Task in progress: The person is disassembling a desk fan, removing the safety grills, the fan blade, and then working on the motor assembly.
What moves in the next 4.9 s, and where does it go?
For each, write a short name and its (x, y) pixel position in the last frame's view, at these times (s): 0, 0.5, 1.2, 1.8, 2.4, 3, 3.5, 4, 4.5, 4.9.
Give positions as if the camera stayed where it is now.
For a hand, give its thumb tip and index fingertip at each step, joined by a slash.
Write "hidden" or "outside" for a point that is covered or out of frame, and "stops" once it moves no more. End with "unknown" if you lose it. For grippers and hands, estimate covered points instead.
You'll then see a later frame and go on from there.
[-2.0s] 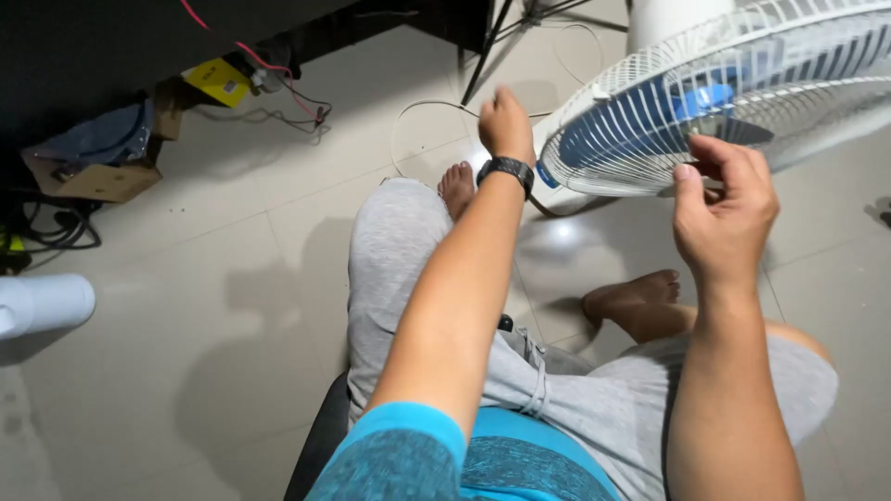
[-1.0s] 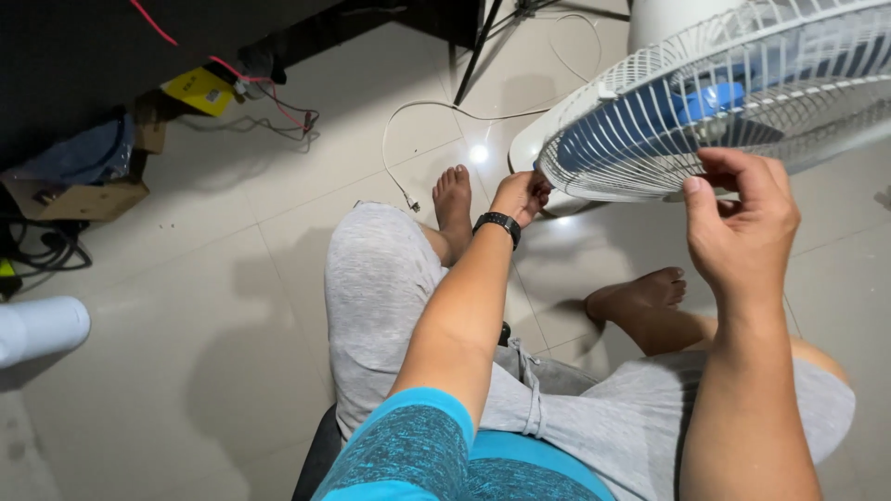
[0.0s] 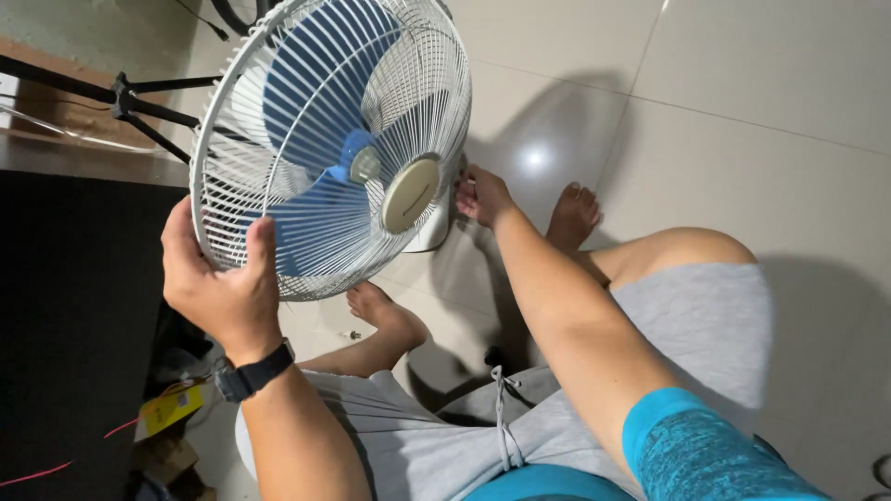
white wire front fan grill: (348, 160) (331, 181) (331, 181) (330, 182) (337, 182) (345, 181) (378, 154) (385, 142) (398, 146) (466, 136)
left hand: (282, 219)/(196, 198) (221, 240)/(165, 207) (230, 234)/(170, 199) (230, 239)/(164, 201) (241, 234)/(168, 197) (252, 234)/(180, 201) (172, 281)/(202, 246) (207, 290)/(221, 269) (225, 353)/(226, 311) (298, 292)/(326, 282)
right hand: (464, 171)/(462, 176) (452, 177)/(441, 179) (486, 84)/(467, 104) (457, 41)/(466, 70) (467, 42)/(450, 47) (462, 66)/(448, 66) (477, 60)/(463, 81) (480, 38)/(474, 59) outside/(524, 13) outside/(617, 7)

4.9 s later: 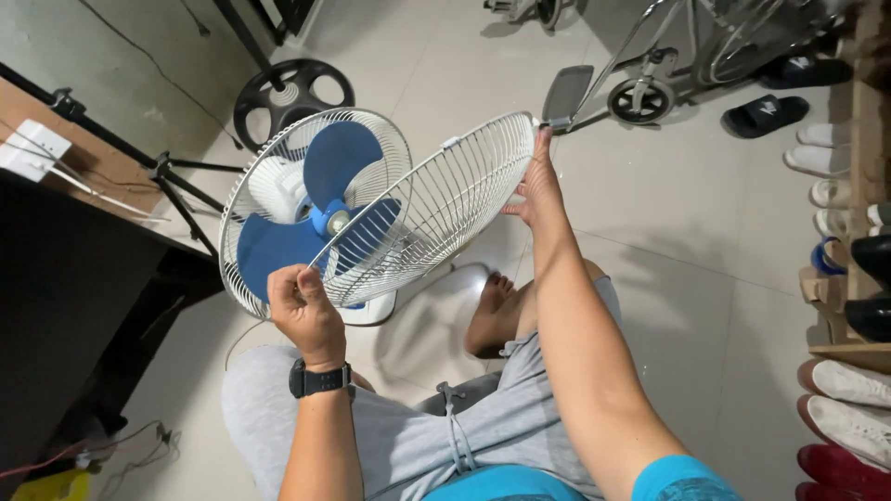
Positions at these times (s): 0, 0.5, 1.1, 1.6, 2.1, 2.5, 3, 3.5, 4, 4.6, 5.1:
white wire front fan grill: (429, 216) (516, 213) (496, 209) (241, 260) (89, 422) outside outside outside outside stops
blue three-blade fan propeller: (329, 218) (329, 218) (329, 218) (329, 218) (329, 218) (329, 218) (329, 218) (329, 218) (329, 218) (307, 226) (321, 235)
left hand: (302, 269)/(318, 276) (449, 249)/(415, 243) (427, 319)/(391, 262) (164, 377)/(137, 357) outside outside outside outside (192, 411)/(196, 400) (167, 245)/(187, 237) (135, 259)/(190, 251)
right hand: (551, 119)/(524, 142) (665, 142)/(600, 171) (679, 189)/(664, 143) (397, 177)/(372, 122) (182, 240)/(172, 239) (156, 443)/(157, 431) outside outside (208, 365)/(193, 361) (334, 221)/(285, 208) (377, 229)/(379, 216)

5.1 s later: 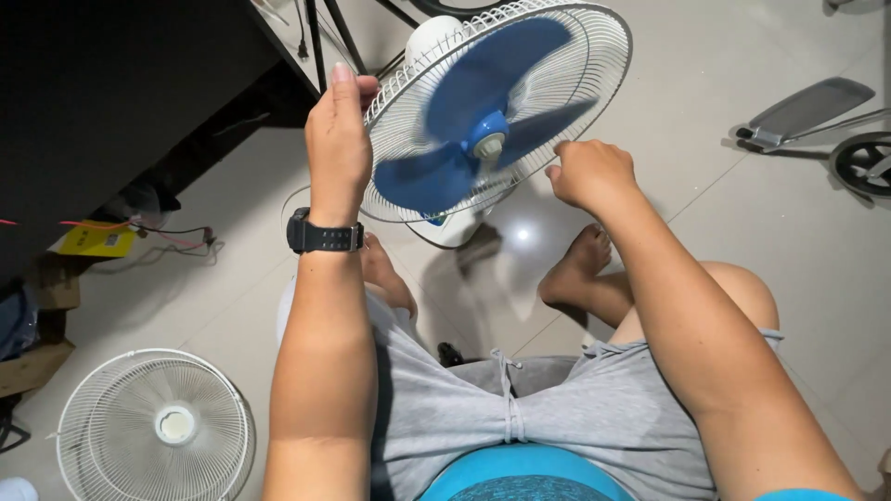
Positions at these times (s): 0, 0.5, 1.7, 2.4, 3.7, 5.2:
left hand: (339, 74)/(381, 91) (329, 91)/(363, 107) (390, 127)/(401, 133) (427, 147)/(409, 127) (429, 136)/(433, 145) (410, 140)/(418, 154)
right hand: (558, 170)/(563, 154) (528, 162)/(532, 144) (509, 135)/(486, 158) (485, 152)/(513, 144) (493, 142)/(488, 160) (508, 145)/(487, 170)

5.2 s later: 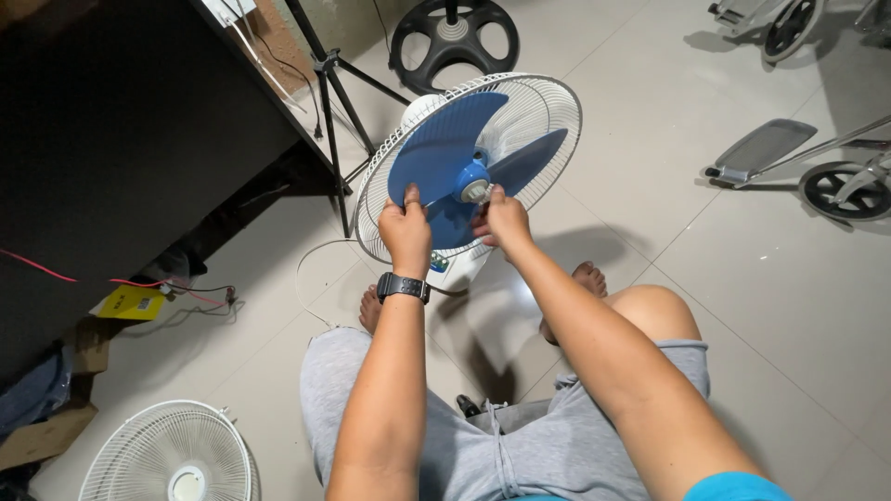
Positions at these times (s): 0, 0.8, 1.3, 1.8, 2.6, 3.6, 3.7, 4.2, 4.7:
right hand: (498, 187)/(481, 211) (475, 188)/(477, 197) (476, 181)/(489, 188) (469, 187)/(484, 192) (489, 181)/(473, 198) (492, 180)/(467, 203) (496, 178)/(471, 200) (495, 177)/(475, 196) (473, 181)/(490, 185)

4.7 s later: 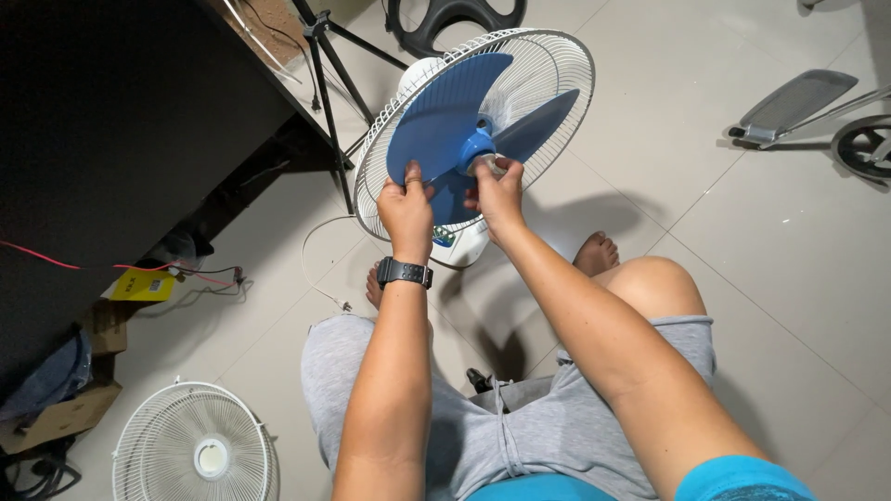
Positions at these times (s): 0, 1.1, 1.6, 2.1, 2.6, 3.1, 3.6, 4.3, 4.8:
small white blade locking cap: (486, 166) (488, 168) (485, 169) (489, 169) (487, 168) (488, 169) (509, 168) (501, 174) (506, 175)
left hand: (412, 165)/(414, 167) (414, 166)/(415, 168) (414, 165)/(415, 168) (415, 166)/(413, 168) (409, 164)/(408, 167) (410, 163)/(408, 168) (410, 167)/(402, 169) (495, 205)/(448, 177) (487, 192)/(456, 168)
right hand: (479, 159)/(498, 162) (488, 154)/(505, 161) (510, 157)/(489, 175) (467, 168)/(498, 160) (495, 148)/(477, 181) (496, 145)/(471, 178) (503, 178)/(505, 148) (494, 196)/(483, 144) (486, 187)/(497, 145)

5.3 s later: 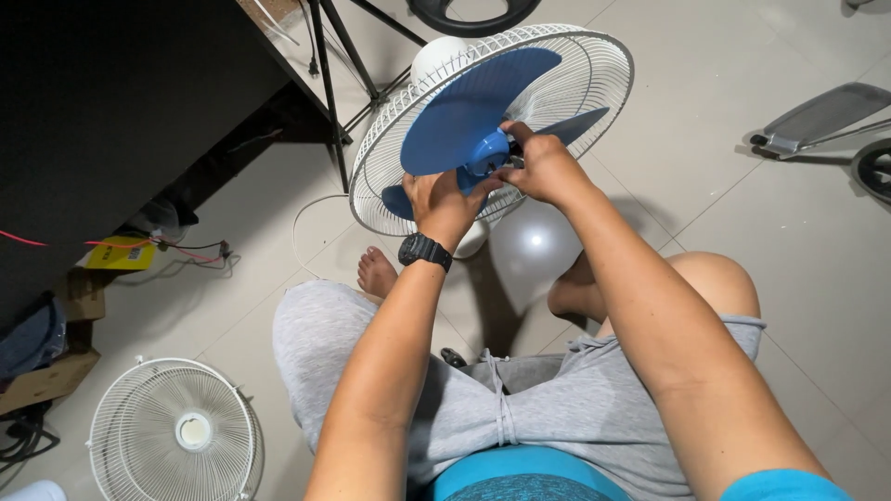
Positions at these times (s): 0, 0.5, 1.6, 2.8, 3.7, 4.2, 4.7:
blue three-blade fan propeller: (487, 152) (494, 157) (539, 190) (49, 441) (183, 462) (134, 493) (134, 493)
small white blade locking cap: (514, 161) (517, 152) hidden (279, 296) (207, 423) (230, 413) (204, 472)
left hand: (500, 182)/(463, 149) (494, 187)/(465, 156) (511, 237)/(484, 228) (141, 444)/(104, 420) (237, 423)/(231, 442) (225, 404)/(224, 386) (193, 477)/(204, 469)
right hand: (496, 176)/(506, 129) (500, 177)/(506, 138) (551, 199)/(549, 170) (278, 314)/(242, 290) (217, 433)/(196, 420) (224, 422)/(206, 406) (232, 429)/(215, 424)

